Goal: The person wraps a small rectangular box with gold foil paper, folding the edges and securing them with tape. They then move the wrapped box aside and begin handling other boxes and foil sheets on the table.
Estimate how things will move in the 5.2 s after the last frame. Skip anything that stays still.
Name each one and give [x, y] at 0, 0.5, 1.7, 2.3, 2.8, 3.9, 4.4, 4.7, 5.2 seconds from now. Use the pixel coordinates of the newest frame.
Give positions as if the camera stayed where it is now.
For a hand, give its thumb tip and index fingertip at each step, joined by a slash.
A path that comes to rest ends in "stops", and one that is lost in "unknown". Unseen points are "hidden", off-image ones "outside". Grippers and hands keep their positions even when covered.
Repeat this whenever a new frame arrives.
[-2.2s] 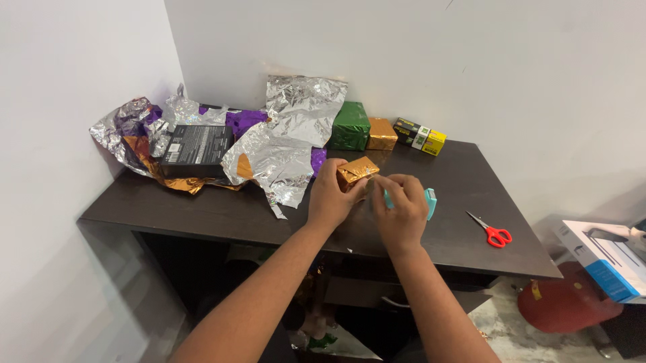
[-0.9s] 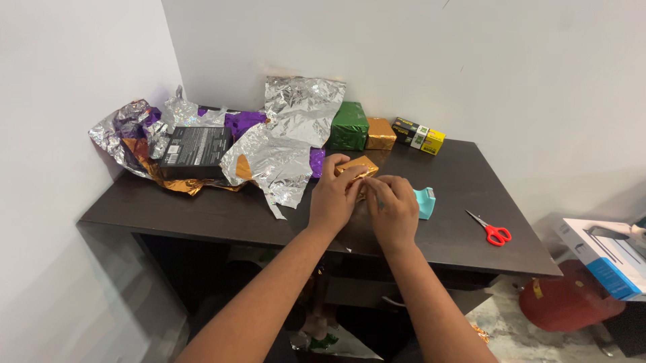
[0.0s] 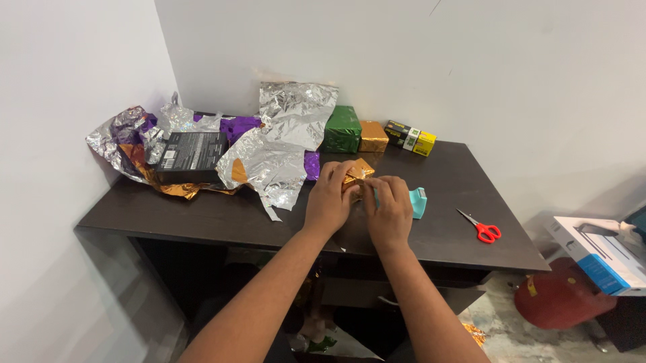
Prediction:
gold foil-wrapped box: [357, 175] [358, 174] [354, 173] [347, 178] [336, 171] [343, 174] [340, 171] [343, 173] [347, 172]
left hand: [356, 187]/[352, 162] [356, 185]/[353, 163] [347, 191]/[351, 164] [351, 177]/[342, 165] [319, 167]/[317, 154] [340, 172]/[328, 161] [331, 172]/[317, 154] [329, 175]/[317, 155] [346, 188]/[319, 157]
right hand: [366, 184]/[370, 180] [363, 187]/[367, 183] [358, 195]/[358, 188] [359, 195]/[363, 191] [340, 203]/[377, 161] [344, 206]/[345, 174] [400, 178]/[402, 168] [430, 178]/[428, 175] [436, 188]/[423, 188]

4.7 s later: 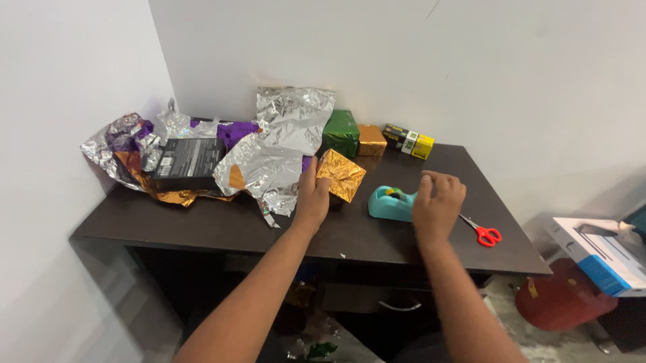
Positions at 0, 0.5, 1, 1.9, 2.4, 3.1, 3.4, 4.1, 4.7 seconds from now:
gold foil-wrapped box: [340, 175] [344, 174] [360, 172] [360, 160] [374, 171] [379, 174] [379, 175] [381, 182] [380, 184]
left hand: [327, 177]/[314, 157] [343, 190]/[316, 160] [354, 192]/[340, 171] [357, 185]/[345, 166] [371, 192]/[362, 166] [375, 196]/[363, 172] [375, 197]/[364, 173] [377, 205]/[367, 180] [375, 202]/[366, 184]
right hand: [426, 179]/[424, 177] [432, 190]/[420, 190] [420, 189]/[420, 190] [423, 189]/[419, 187] [420, 191]/[418, 189] [415, 193]/[416, 190] [418, 194]/[414, 187] [418, 196]/[420, 191] [417, 192]/[423, 193]

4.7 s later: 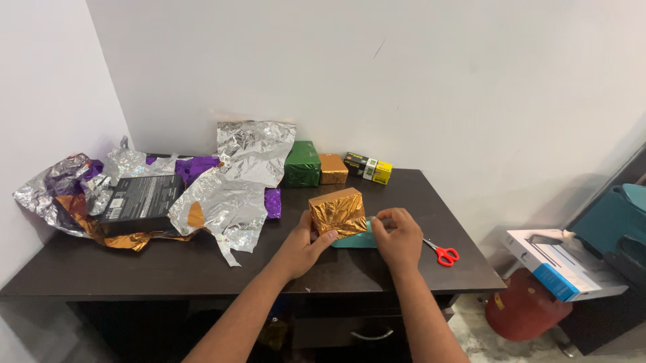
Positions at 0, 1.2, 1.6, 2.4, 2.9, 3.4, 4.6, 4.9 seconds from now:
gold foil-wrapped box: [337, 214] [337, 215] [337, 214] [339, 214] [339, 214] [339, 213] [315, 202] [316, 202]
strip of clear tape: [370, 219] [372, 220] [372, 222] [383, 225] [387, 228] [387, 227] [333, 230] [329, 229]
right hand: [374, 220]/[380, 220] [380, 217]/[379, 210] [379, 215]/[381, 213] [388, 216]/[396, 209] [397, 219]/[405, 214] [394, 221]/[403, 215] [339, 216]/[354, 214] [334, 214]/[350, 213]

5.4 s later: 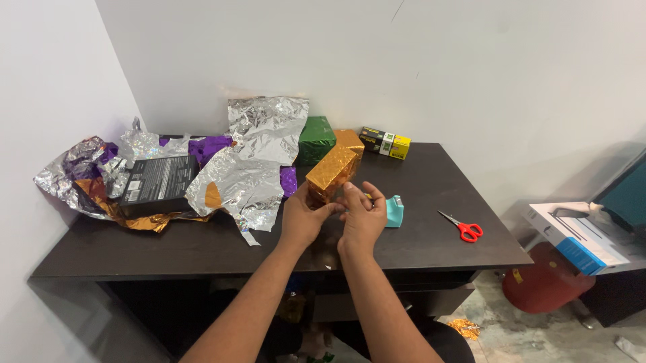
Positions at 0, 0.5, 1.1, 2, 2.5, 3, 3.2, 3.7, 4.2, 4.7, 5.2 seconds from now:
gold foil-wrapped box: [333, 172] [328, 170] [324, 168] [319, 170] [323, 185] [335, 191] [343, 198] [343, 198] [343, 198] [344, 199] [358, 146]
teal tape dispenser: [391, 212] [391, 212] [391, 212] [391, 212] [374, 204] [394, 198] stops
left hand: [339, 205]/[329, 186] [337, 199]/[327, 180] [333, 195]/[326, 180] [317, 191]/[305, 172] [309, 207]/[313, 179] [325, 209]/[318, 177] [319, 207]/[311, 176] [318, 210]/[316, 186] [314, 208]/[314, 185] [324, 215]/[318, 177] [323, 218]/[321, 187]
right hand: [349, 185]/[364, 184] [346, 184]/[356, 183] [341, 181]/[353, 182] [411, 181]/[424, 168] [374, 219]/[395, 180] [397, 192]/[419, 175] [423, 190]/[431, 168] [412, 196]/[414, 167] [400, 197]/[400, 170] [343, 229]/[357, 190] [347, 168]/[367, 152]

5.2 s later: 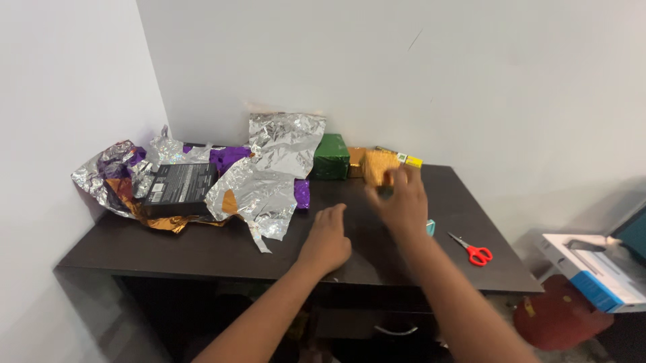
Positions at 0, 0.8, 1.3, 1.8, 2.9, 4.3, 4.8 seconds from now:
gold foil-wrapped box: [381, 167] [357, 164] stops
yellow and black carton: [403, 158] [395, 163] [353, 151] [335, 198] [340, 212] stops
flat black box: [179, 189] [179, 189] [179, 189] [179, 189] [167, 193] [162, 188] [154, 165]
left hand: [342, 235]/[341, 205] [344, 242]/[345, 222] [339, 244]/[341, 227] [337, 251]/[336, 240] [188, 218]/[153, 204] [203, 197]/[158, 193] [164, 196]/[123, 182]
right hand: [369, 188]/[389, 173] [395, 174]/[409, 152] [358, 174]/[377, 159] [342, 214]/[355, 196] [356, 216]/[363, 216] stops

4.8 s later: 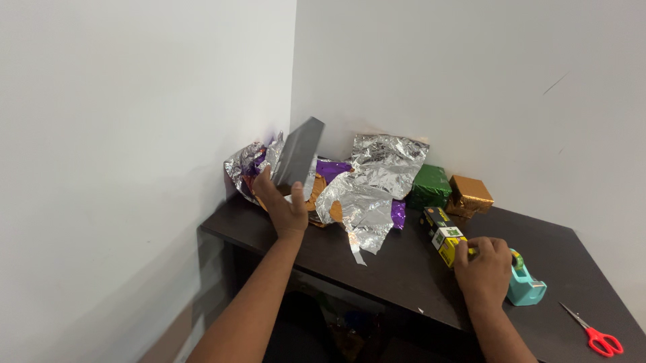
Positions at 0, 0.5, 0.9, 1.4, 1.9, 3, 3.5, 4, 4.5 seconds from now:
yellow and black carton: [445, 236] [446, 233] [449, 236] [447, 235] [450, 233] [528, 215] [515, 221] [458, 255] [444, 266]
flat black box: [300, 156] [352, 179] [341, 175] [361, 185] stops
small glittery silver foil sheet: [275, 154] [275, 154] [275, 154] [275, 154] [294, 174] [463, 161] [456, 241] [446, 221] [440, 228]
left hand: [298, 183]/[271, 167] [354, 215]/[335, 179] [352, 204]/[325, 178] [366, 206]/[346, 175] [277, 192]/[281, 177] [439, 201]/[437, 200] [409, 258]/[413, 255] [408, 256]/[408, 241] [408, 270]/[423, 241]
right hand: [463, 243]/[470, 246] [464, 241]/[471, 244] [458, 239]/[469, 244] [449, 246]/[466, 244] [449, 250]/[470, 240] [513, 241]/[542, 242] [522, 261]/[547, 245] [484, 279]/[489, 259] [492, 298]/[488, 263]

